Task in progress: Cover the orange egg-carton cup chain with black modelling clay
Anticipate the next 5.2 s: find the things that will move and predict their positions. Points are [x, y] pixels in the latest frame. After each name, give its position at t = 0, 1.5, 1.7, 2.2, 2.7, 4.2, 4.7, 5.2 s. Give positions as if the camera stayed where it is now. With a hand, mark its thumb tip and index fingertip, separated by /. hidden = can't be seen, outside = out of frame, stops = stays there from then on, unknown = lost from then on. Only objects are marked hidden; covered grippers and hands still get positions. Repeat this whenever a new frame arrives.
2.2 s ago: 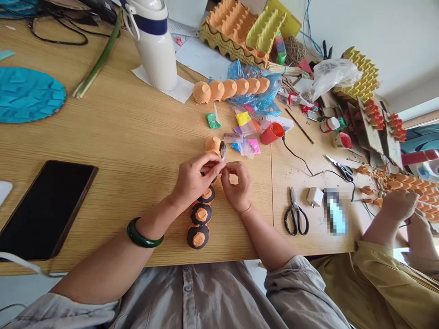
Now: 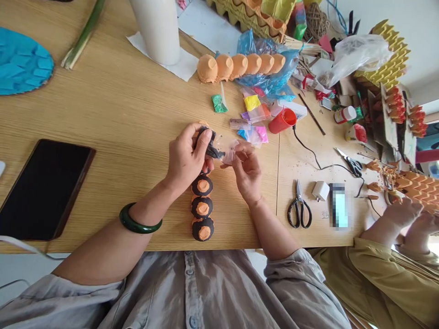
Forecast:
small clear bag of black clay: [215, 147] [213, 149] [213, 149] [212, 157] [214, 159] [226, 138] [229, 145] [236, 141]
left hand: [215, 127]/[209, 137] [206, 122]/[203, 144] [206, 122]/[202, 144] [214, 128]/[211, 144] [223, 137]/[220, 145] [225, 155]/[218, 165] [227, 161]/[223, 172] [234, 157]/[222, 168]
right hand: [233, 156]/[232, 150] [231, 157]/[227, 154] [232, 153]/[227, 154] [217, 165]/[216, 170] [214, 166]/[215, 173] [224, 153]/[221, 154] [219, 160]/[226, 165] [227, 149]/[231, 161]

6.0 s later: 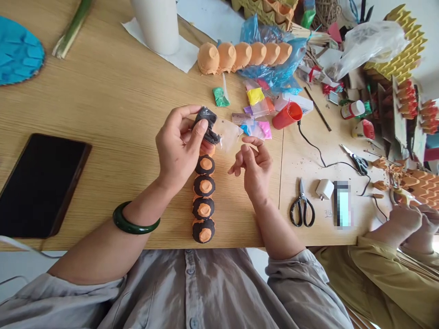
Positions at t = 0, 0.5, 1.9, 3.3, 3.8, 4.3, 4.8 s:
small clear bag of black clay: [214, 129] [217, 142] [212, 152] [213, 151] [219, 156] [218, 155] [216, 152]
left hand: [215, 116]/[203, 112] [227, 125]/[220, 138] [225, 139]/[216, 156] [227, 132]/[210, 156] [229, 145]/[213, 160] [225, 143]/[209, 160] [223, 139]/[205, 157]
right hand: [242, 142]/[240, 143] [230, 149]/[223, 150] [223, 160]/[208, 165] [223, 161]/[209, 158] [234, 145]/[227, 156] [235, 145]/[233, 157] [233, 142]/[233, 154]

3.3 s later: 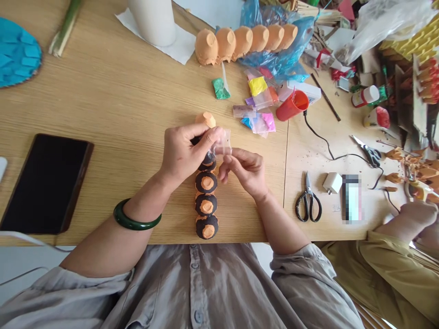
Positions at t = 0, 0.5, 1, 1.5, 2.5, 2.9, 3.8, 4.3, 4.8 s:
small clear bag of black clay: [213, 145] [219, 151] [219, 150] [217, 147] [203, 132] [207, 134] stops
left hand: [227, 125]/[211, 151] [230, 139]/[214, 155] [226, 137]/[210, 155] [223, 133]/[206, 152] [199, 116]/[189, 139] [204, 121]/[192, 141] [207, 122]/[193, 141] [206, 121]/[200, 143] [208, 119]/[203, 142]
right hand: [223, 155]/[210, 153] [235, 138]/[228, 151] [236, 138]/[235, 152] [233, 135]/[234, 148] [244, 124]/[249, 144] [297, 118]/[302, 129] [299, 72]/[302, 76] unknown

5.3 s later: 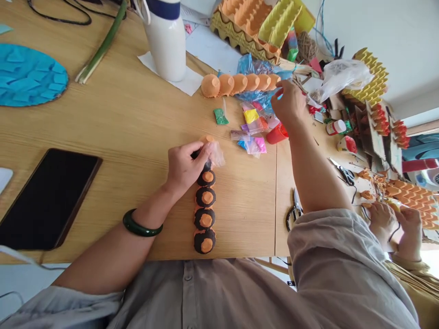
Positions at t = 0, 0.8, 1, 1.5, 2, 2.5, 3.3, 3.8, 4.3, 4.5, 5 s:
small clear bag of black clay: [211, 154] [228, 160] [225, 156] [226, 159] [226, 158] [226, 158] [222, 165] stops
left hand: [212, 143]/[202, 162] [230, 159]/[227, 151] [226, 156]/[224, 151] [226, 158]/[227, 153] [225, 156]/[225, 151] [221, 155]/[221, 152] [219, 151]/[221, 149] [219, 152]/[222, 152] [220, 148]/[222, 153] [220, 148]/[222, 154] [224, 148]/[220, 154]
right hand: [276, 100]/[270, 93] [240, 159]/[240, 159] [240, 160]/[242, 155] [233, 162]/[238, 161] [234, 161]/[237, 165] [237, 162]/[233, 168] [219, 178]/[215, 171] [217, 180]/[214, 178] [220, 178]/[213, 163] [221, 179]/[211, 167] [223, 174]/[213, 167]

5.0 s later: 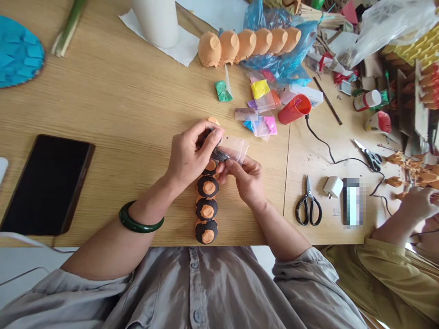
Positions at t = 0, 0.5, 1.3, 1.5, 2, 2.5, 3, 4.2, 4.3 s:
small clear bag of black clay: [223, 147] [217, 147] [216, 148] [217, 148] [215, 143] [212, 142] [229, 129] [230, 148] [230, 145]
left hand: [225, 128]/[222, 136] [225, 136]/[216, 142] [226, 132]/[215, 141] [228, 133]/[216, 141] [224, 127]/[215, 135] [221, 127]/[215, 131] [229, 136]/[221, 128] [235, 151]/[234, 144] [234, 151]/[234, 145]
right hand: [225, 160]/[215, 152] [222, 161]/[215, 164] [220, 164]/[205, 157] [220, 167]/[206, 163] [228, 156]/[222, 145] [227, 159]/[221, 153] [244, 147]/[236, 142] [238, 151]/[233, 153] [240, 150]/[233, 152]

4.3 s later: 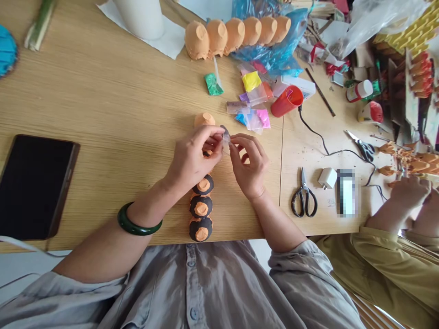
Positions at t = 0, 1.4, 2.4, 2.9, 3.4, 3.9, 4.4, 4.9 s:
small clear bag of black clay: [222, 139] [221, 150] [226, 139] [226, 137] [220, 133] [221, 135] stops
small piece of black clay: hidden hidden hidden hidden [249, 145] [235, 140] [232, 141] [242, 135]
left hand: [226, 145]/[226, 138] [219, 152]/[226, 129] [234, 143]/[227, 127] [227, 140]/[224, 131] [222, 135]/[217, 124] [226, 136]/[221, 128] [228, 138]/[224, 131] [224, 138]/[222, 129]
right hand: [232, 143]/[226, 146] [225, 143]/[223, 144] [235, 139]/[230, 138] [236, 138]/[234, 139] [261, 127]/[251, 145] [239, 139]/[230, 135] [230, 143]/[227, 145] [255, 128]/[237, 133]

